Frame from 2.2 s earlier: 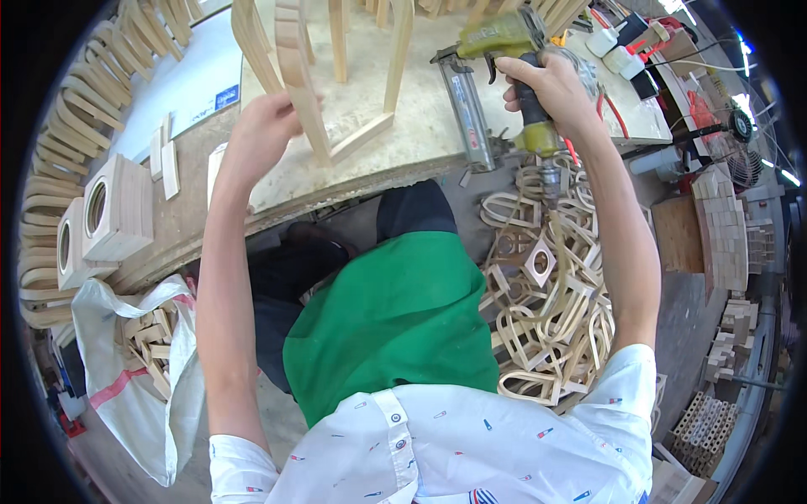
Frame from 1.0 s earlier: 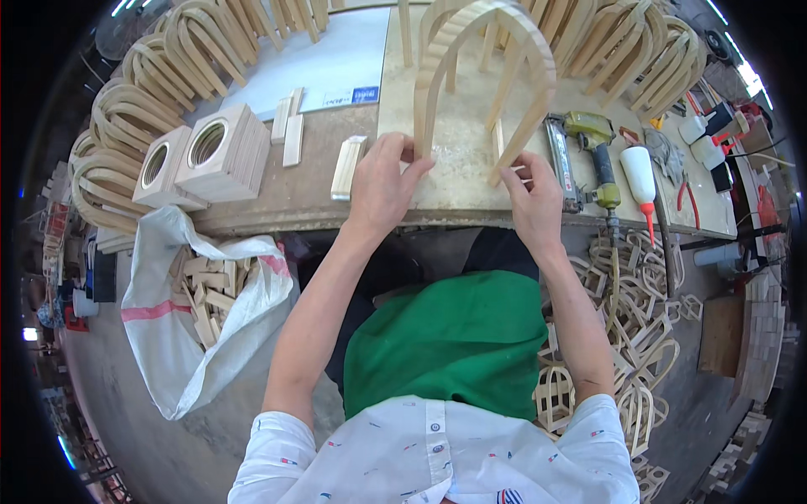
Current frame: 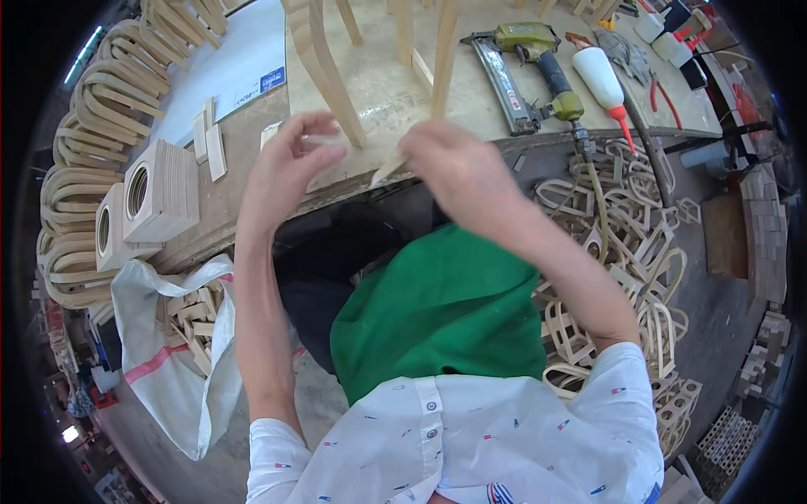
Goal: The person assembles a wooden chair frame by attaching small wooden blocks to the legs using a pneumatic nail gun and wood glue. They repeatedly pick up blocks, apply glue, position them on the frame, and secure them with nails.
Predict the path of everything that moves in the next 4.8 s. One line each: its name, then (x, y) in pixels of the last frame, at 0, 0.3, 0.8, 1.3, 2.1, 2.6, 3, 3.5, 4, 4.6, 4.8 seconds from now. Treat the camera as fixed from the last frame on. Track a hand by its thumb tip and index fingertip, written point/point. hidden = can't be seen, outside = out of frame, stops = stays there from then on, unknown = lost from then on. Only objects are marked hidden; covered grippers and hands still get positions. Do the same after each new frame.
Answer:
green pneumatic nail gun: (530, 73) (530, 73) (530, 73) (530, 73) (530, 73) (529, 89) (533, 86) (475, 207) (452, 209) stops
arched wooden frame: (376, 53) (360, 35) (358, 30) (358, 31) (359, 35) (349, 44) (369, 37) (365, 46) stops
small wooden slat: (392, 165) (420, 129) (409, 130) (408, 130) (407, 130) (415, 121) (429, 117) stops
left hand: (346, 153)/(344, 128) (362, 140)/(369, 120) (379, 139)/(383, 120) (390, 150)/(396, 121) (388, 149)/(393, 133) (385, 151)/(387, 136) (391, 147)/(391, 133) (391, 147)/(402, 118) (391, 147)/(399, 123) (390, 146)/(401, 120) (388, 149)/(397, 125)
right hand: (423, 166)/(417, 153) (436, 123)/(436, 113) (430, 126)/(427, 121) (427, 125)/(424, 118) (418, 124)/(417, 114) (535, 51)/(543, 50) (543, 65)/(548, 66) (504, 196)/(485, 191) (475, 199)/(456, 196) stops

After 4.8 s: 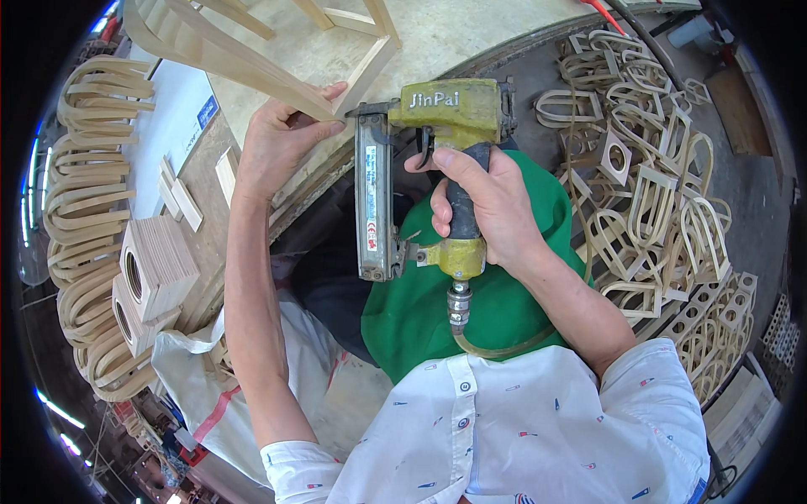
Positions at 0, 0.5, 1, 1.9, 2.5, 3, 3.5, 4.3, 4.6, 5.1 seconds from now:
green pneumatic nail gun: (435, 166) (473, 128) (477, 86) (478, 88) (522, 59) (490, 56) (491, 83) (477, 90) (474, 93) (487, 41)
arched wooden frame: (265, 44) (259, 19) (245, 16) (244, 23) (257, 26) (295, 36) (296, 41) (286, 49) (282, 44) (279, 35)
left hand: (340, 126)/(339, 97) (311, 108)/(318, 70) (368, 73)/(376, 29) (368, 69)/(371, 30) (368, 71)/(373, 34) (378, 64)/(379, 23) (379, 66)/(378, 24) (375, 67)/(373, 26) (376, 68)/(373, 28) (366, 54)/(370, 26)
right hand: (444, 149)/(426, 153) (498, 107)/(475, 109) (491, 58)/(474, 69) (491, 58)/(472, 65) (546, 36)/(520, 35) (529, 76)/(489, 20) (513, 87)/(470, 44) (496, 102)/(460, 63) (490, 106)/(458, 70) (505, 49)/(480, 4)

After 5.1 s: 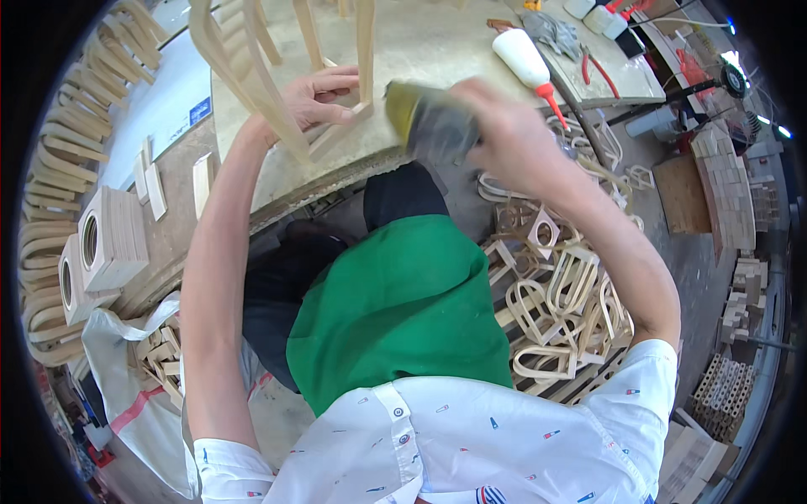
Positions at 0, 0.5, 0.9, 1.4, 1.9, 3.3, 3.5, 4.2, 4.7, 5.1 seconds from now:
green pneumatic nail gun: (448, 123) (459, 65) (445, 64) (451, 70) stops
arched wooden frame: (288, 66) (293, 49) (309, 42) (307, 40) (289, 51) (278, 57) (279, 60) (278, 70) (287, 73) (328, 35)
small wooden slat: (340, 131) (343, 129) (349, 127) (346, 92) (320, 84) (348, 75) (348, 74) (345, 76) (338, 74) (329, 72)
small wooden slat: hidden (198, 198) (198, 198) (188, 178) (255, 204) (334, 137) (333, 136) (330, 139) (323, 132) (330, 130)
left hand: (350, 109)/(361, 84) (241, 123)/(233, 101) (264, 117)/(260, 104) (227, 184)/(207, 177) (265, 221)/(250, 218) (318, 163)/(319, 133) (320, 161)/(325, 132) (320, 162)/(325, 137) (323, 164)/(322, 146) (334, 160)/(338, 137)
right hand: (459, 134)/(452, 94) (472, 36)/(473, 54) (446, 52)/(455, 33) (372, 105)/(370, 86) (327, 206)/(309, 184) (345, 133)/(343, 124) (349, 136)/(344, 127) (344, 138)/(341, 124) (351, 140)/(339, 125) (370, 134)/(357, 110)

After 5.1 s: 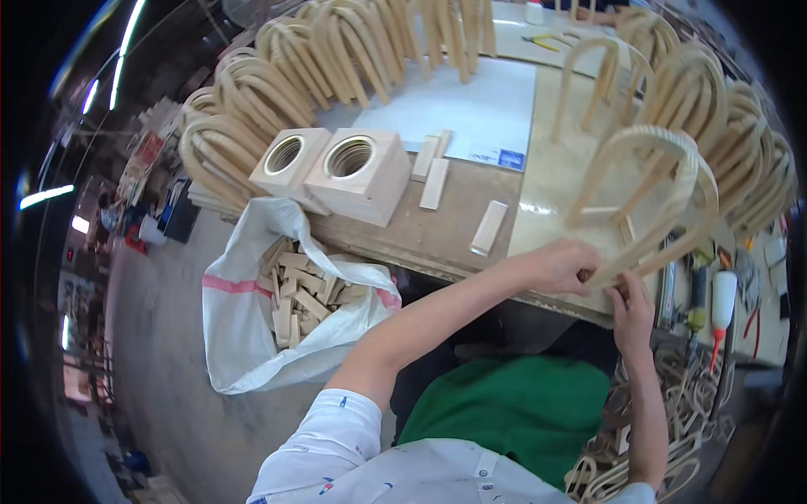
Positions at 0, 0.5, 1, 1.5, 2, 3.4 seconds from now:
green pneumatic nail gun: (683, 280) (683, 280) (674, 268) (632, 357) (592, 355) (587, 353)
arched wooden frame: (646, 208) (640, 201) (625, 197) (614, 212) (611, 214) (610, 206)
small wooden slat: (628, 233) (633, 241) (638, 248) stops
left hand: (583, 292)/(596, 278) (579, 289)/(597, 278) (575, 284)/(589, 273) (577, 284)/(586, 276) (575, 283)/(584, 275) (571, 281)/(585, 271)
right hand: (613, 291)/(619, 269) (670, 291)/(673, 278) (683, 263)/(692, 272) (658, 358)/(647, 347) (611, 360)/(604, 346) (605, 358)/(597, 347)

